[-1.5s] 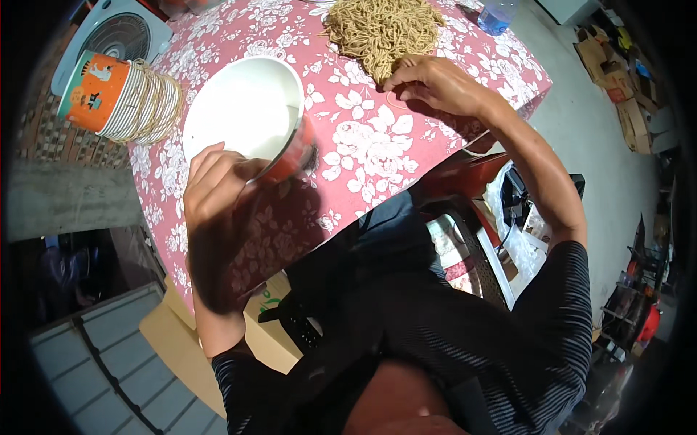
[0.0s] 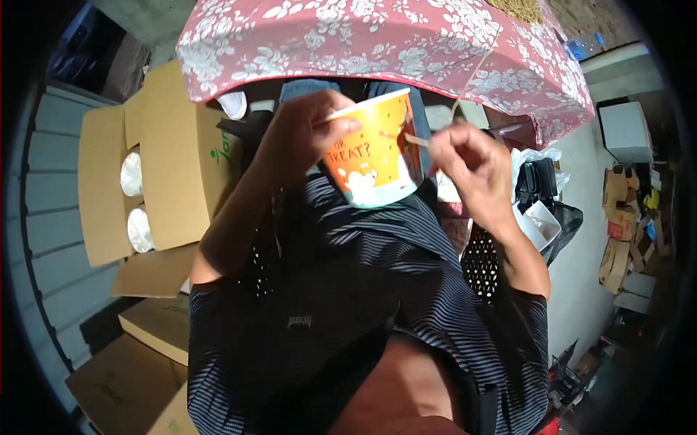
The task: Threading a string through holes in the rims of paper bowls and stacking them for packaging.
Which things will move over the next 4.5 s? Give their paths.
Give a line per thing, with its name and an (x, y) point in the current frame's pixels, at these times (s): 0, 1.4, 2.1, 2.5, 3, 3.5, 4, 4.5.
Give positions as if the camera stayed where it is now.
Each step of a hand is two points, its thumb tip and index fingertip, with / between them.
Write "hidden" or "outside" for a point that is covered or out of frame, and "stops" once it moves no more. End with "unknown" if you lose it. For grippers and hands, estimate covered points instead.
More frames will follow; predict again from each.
orange printed paper bowl: (371, 149) (390, 162) (355, 141) (353, 144) (354, 144) (354, 146) (354, 147) (345, 138)
tan string: (463, 98) (461, 112) (398, 114) (437, 111) stops
left hand: (356, 124)/(353, 122) (366, 174)/(377, 159) (356, 141)/(349, 122) (355, 151)/(347, 116) (353, 154)/(352, 115) (360, 157)/(356, 120) (355, 139)/(365, 113) (367, 145)/(370, 144)
right hand: (437, 144)/(434, 154) (444, 157)/(445, 159) (405, 124)/(405, 125) (395, 150)/(396, 149) (394, 151)/(396, 152) (394, 150)/(395, 151) (389, 152)/(393, 151) (386, 152)/(391, 151)

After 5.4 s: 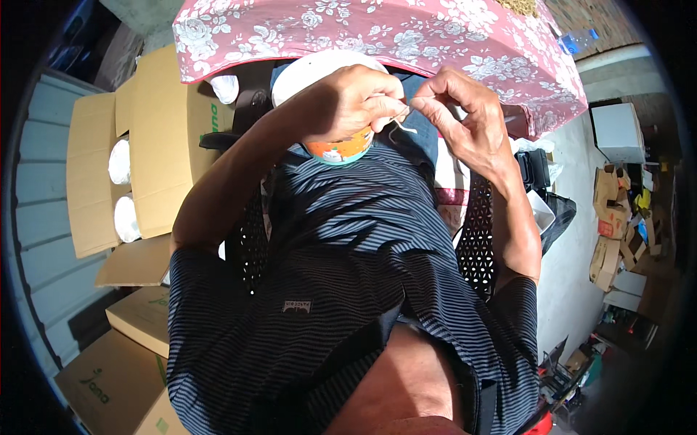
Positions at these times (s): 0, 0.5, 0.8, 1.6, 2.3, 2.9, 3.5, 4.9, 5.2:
orange printed paper bowl: (334, 107) (333, 108) (336, 107) (336, 106) (335, 104) (335, 101) (339, 102) (345, 107) (358, 103)
tan string: (401, 122) (402, 104) (408, 102) (405, 119) (394, 130) (404, 122) (403, 123) (408, 119) (426, 131)
left hand: (401, 112)/(392, 117) (389, 107)/(388, 114) (390, 107)/(390, 108) (394, 125)/(393, 118) (392, 116)/(389, 111) (389, 116)/(393, 111) (394, 121)/(391, 124) (388, 118)/(394, 106) (407, 136)/(407, 127)
right hand: (418, 104)/(423, 101) (409, 139)/(412, 121) (407, 132)/(410, 127) (415, 119)/(406, 123) (403, 128)/(398, 130) (406, 132)/(409, 126) (405, 128)/(410, 127) (430, 124)/(425, 126) (435, 133)/(428, 134)

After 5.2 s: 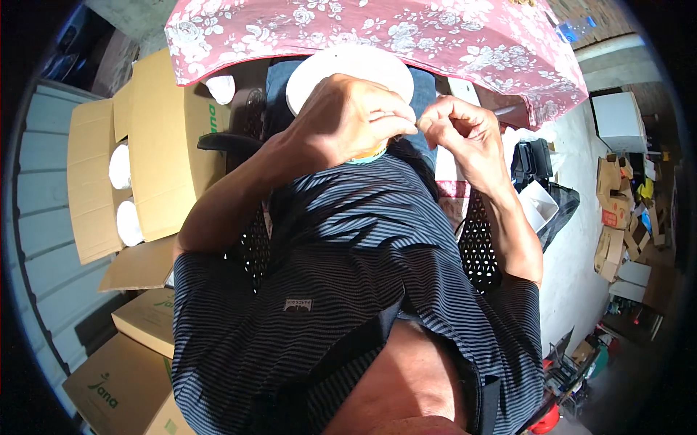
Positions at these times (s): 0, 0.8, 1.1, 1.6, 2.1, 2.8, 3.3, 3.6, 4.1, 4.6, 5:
orange printed paper bowl: (351, 98) (409, 113) (367, 100) (321, 90) (350, 89) (351, 89) (346, 86) (354, 100) (372, 103) (373, 105) (366, 102)
tan string: (420, 123) (497, 97) (445, 96) (432, 108) (419, 120) (416, 119) (409, 137) (395, 126) (393, 141) (394, 149) (395, 148)
left hand: (401, 129)/(402, 120) (385, 115)/(389, 105) (300, 95)/(301, 98) (381, 123)/(391, 99) (377, 136)/(389, 125) (397, 137)/(379, 129) (373, 118)/(371, 101) (359, 95)/(363, 78) (350, 103)/(355, 93) (366, 115)/(359, 105) (369, 123)/(364, 103)
right hand: (430, 125)/(423, 126) (532, 89)/(522, 96) (470, 101)/(463, 95) (373, 141)/(367, 118) (459, 111)/(455, 102) (478, 82)/(466, 73) (447, 106)/(441, 85) (426, 119)/(439, 84) (414, 119)/(404, 122) (410, 132)/(398, 138) (409, 132)/(401, 141)

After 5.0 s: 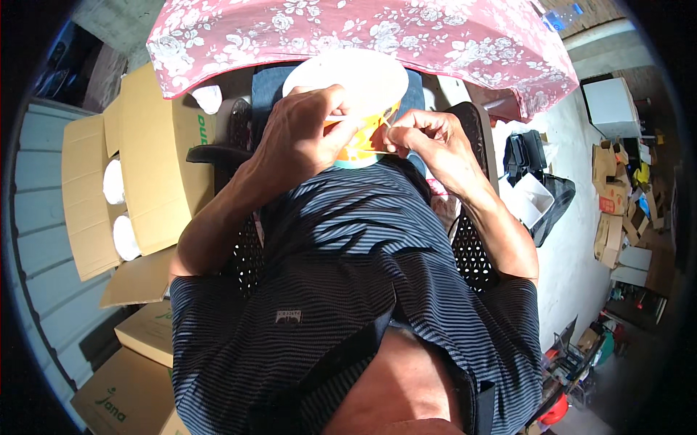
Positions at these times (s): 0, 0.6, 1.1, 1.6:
left hand: (355, 127)/(348, 106) (361, 133)/(352, 120) (367, 130)/(363, 123) (374, 132)/(384, 123)

